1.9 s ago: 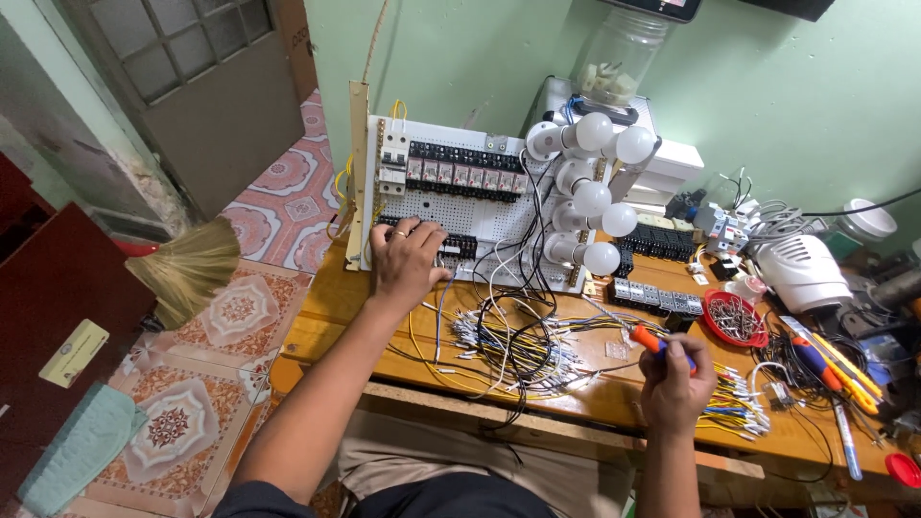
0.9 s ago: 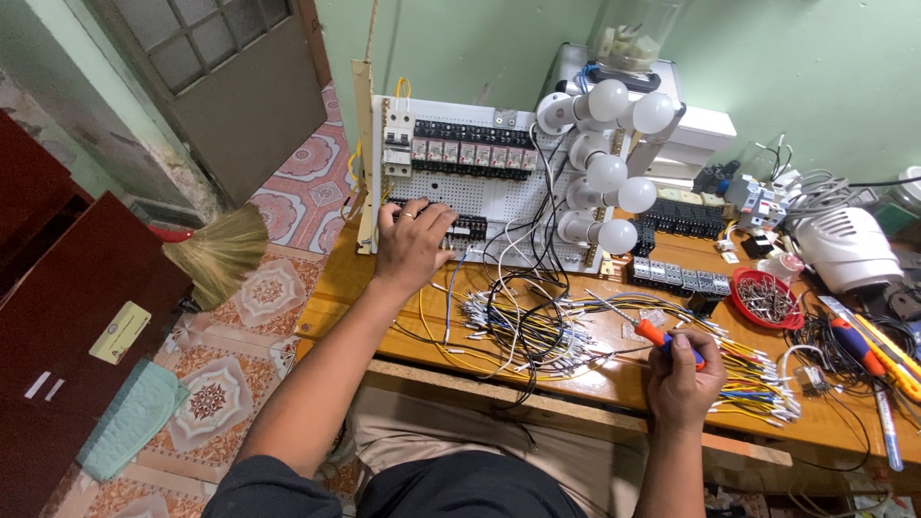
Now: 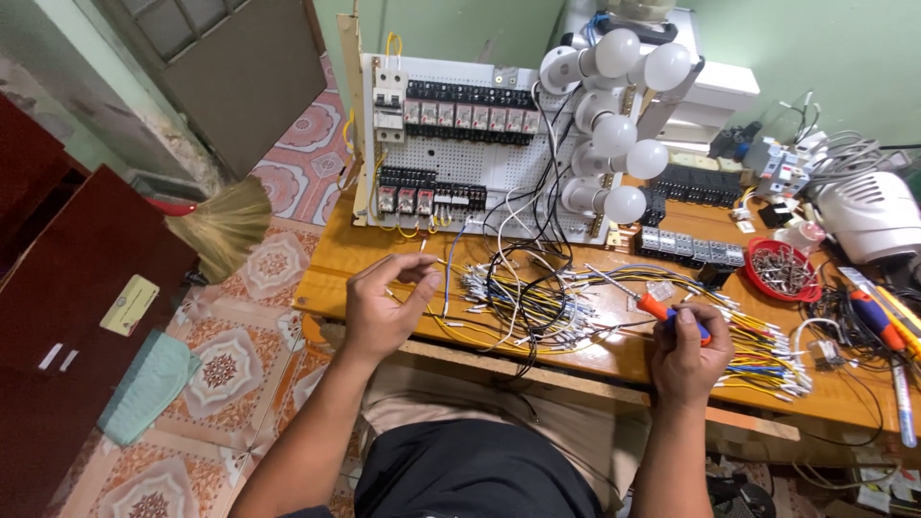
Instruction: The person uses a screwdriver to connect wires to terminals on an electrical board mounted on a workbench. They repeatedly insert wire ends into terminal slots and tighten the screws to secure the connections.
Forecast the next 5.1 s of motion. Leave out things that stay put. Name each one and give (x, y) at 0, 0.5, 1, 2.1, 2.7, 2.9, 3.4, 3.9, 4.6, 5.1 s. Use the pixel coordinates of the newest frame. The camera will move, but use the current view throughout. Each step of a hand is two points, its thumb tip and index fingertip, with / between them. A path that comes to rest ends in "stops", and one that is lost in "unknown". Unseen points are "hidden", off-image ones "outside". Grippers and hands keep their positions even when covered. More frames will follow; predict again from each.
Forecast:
orange and blue screwdriver: (651, 304) (651, 304) (643, 304) (361, 292) (367, 293) stops
small black relay socket: (715, 275) (715, 275) (715, 275) (715, 275) (729, 270) (743, 267) (754, 242) (746, 243) (749, 233) (752, 224)
left hand: (440, 277)/(436, 265) (430, 290)/(423, 277) (440, 295)/(434, 285) (338, 274)/(360, 283) (348, 275)/(370, 289) (351, 273)/(371, 285) (357, 272)/(377, 286) stops
right hand: (687, 309)/(680, 308) (686, 309)/(681, 309) (674, 311)/(672, 311) (751, 262)/(764, 241) (711, 280)/(730, 270) (725, 274)/(734, 267) (740, 243)/(742, 229) (743, 272)/(733, 223) (666, 224)/(684, 194) (621, 211)/(649, 182)

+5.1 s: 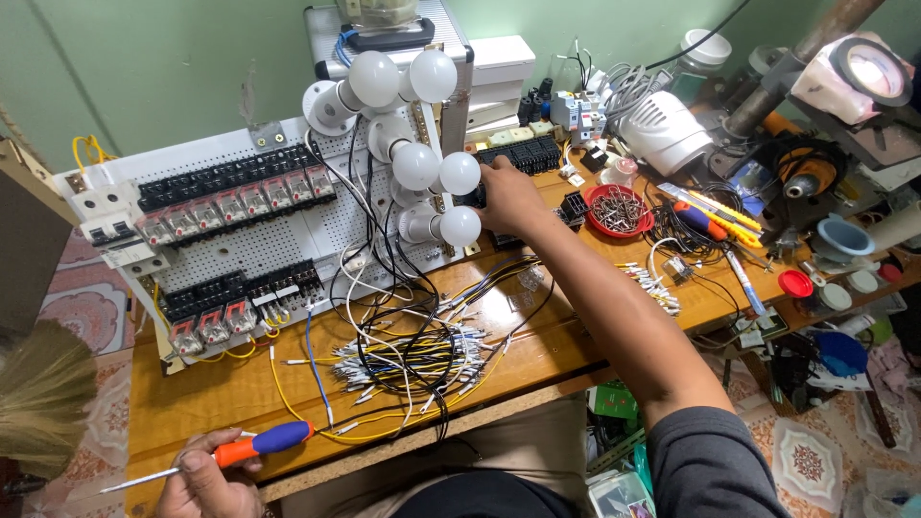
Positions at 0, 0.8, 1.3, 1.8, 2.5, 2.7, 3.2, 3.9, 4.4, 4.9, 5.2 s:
small black relay socket: (573, 209) (573, 209) (573, 209) (573, 209) (573, 209) (573, 209) hidden hidden hidden (560, 173) (558, 176)
block of grey relay sockets: (507, 239) (507, 239) (507, 239) (508, 232) (508, 197) (511, 198) (513, 190) stops
block of grey relay sockets: (561, 219) (561, 219) (561, 219) (561, 219) (561, 219) (561, 219) (561, 219) (561, 219) (558, 205) (550, 192) (549, 189)
right hand: (464, 218)/(476, 177) (456, 201)/(477, 169) (480, 211)/(501, 177) (485, 237)/(511, 219) (486, 199)/(514, 188) (486, 204)/(523, 178) (496, 198)/(534, 181) (516, 169)/(556, 138) (536, 213)/(589, 185) (530, 191)/(571, 177) (537, 202)/(566, 176)

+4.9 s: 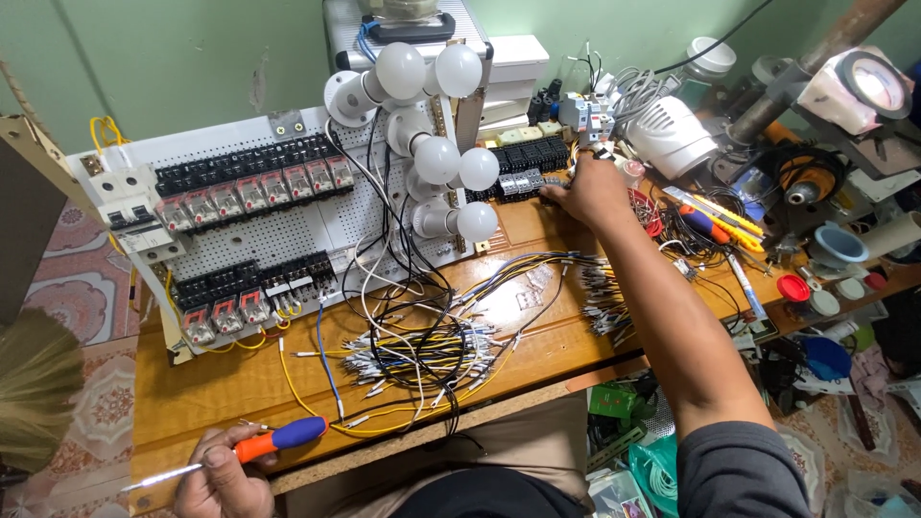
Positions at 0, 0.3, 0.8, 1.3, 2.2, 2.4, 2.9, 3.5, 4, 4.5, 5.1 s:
clear plastic cover: (540, 276) (540, 276) (540, 276) (540, 276) (540, 276) (540, 276) (540, 276) (540, 276) (543, 276) (541, 275) (539, 170)
right hand: (539, 190)/(580, 177) (544, 202)/(574, 177) (576, 205)/(584, 166) (558, 204)/(567, 170) (577, 194)/(574, 161) (575, 191)/(572, 151) (580, 189)/(576, 147) (544, 245)/(545, 212) (548, 287)/(534, 266) (536, 274)/(541, 270) (534, 169)/(529, 161)

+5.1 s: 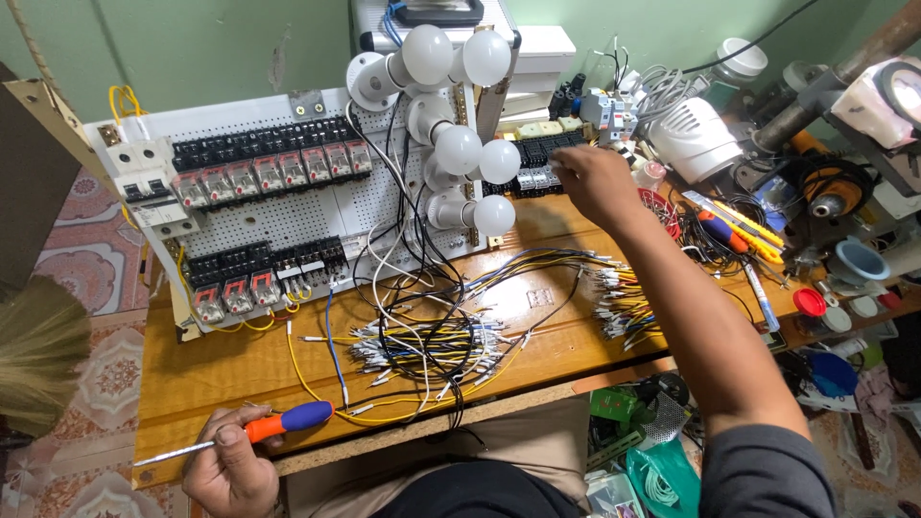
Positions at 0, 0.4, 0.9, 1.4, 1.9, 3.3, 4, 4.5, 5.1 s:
clear plastic cover: (558, 167) (528, 162) hidden hidden hidden hidden hidden hidden hidden
small bunch of yellow, blue and black wires: (530, 259) (530, 259) (530, 259) (530, 259) (530, 259) (528, 263) (549, 230) (542, 253) (572, 223)
right hand: (554, 165)/(549, 157) (524, 163)/(525, 153) (556, 169)/(559, 173) (544, 303)/(533, 292) (547, 308)/(547, 302) (567, 263)/(566, 255) (600, 208)/(590, 211) (583, 251)/(590, 249) (623, 206)/(626, 213)

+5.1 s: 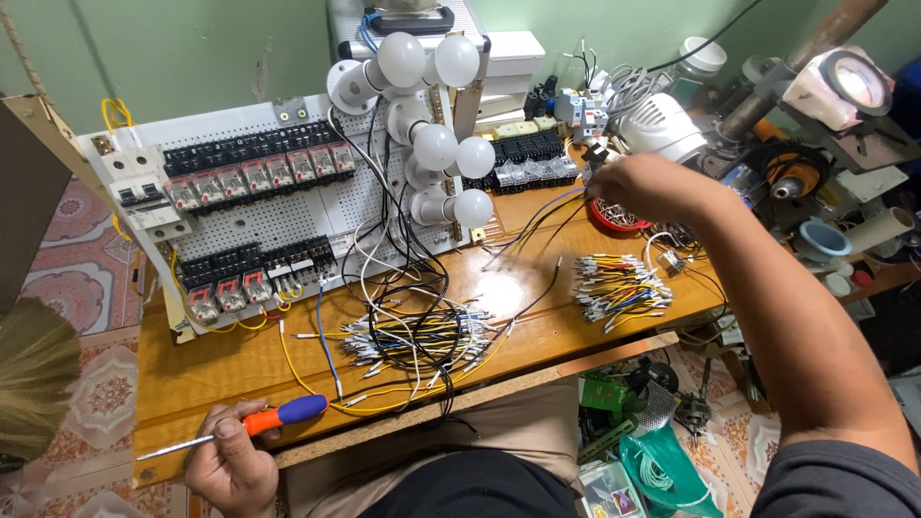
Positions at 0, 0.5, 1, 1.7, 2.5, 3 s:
orange and blue screwdriver: (253, 424) (249, 425) (253, 422) (254, 423) (250, 446) (388, 433)
small bunch of yellow, blue and black wires: (547, 213) (544, 95) (493, 194) (498, 206) (507, 242) (507, 242)
single black wire with white ends: (541, 295) (541, 295) (541, 295) (541, 295) (508, 343) (503, 365)
left hand: (228, 418)/(258, 411) (225, 417)/(256, 410) (228, 415)/(258, 410) (229, 417)/(258, 412) (215, 428)/(270, 435) (447, 432)/(421, 371)
right hand: (594, 194)/(598, 201) (566, 88)/(568, 115) (495, 211)/(500, 203) (485, 197)/(489, 184) (520, 325)/(522, 322) (544, 319)/(538, 316)

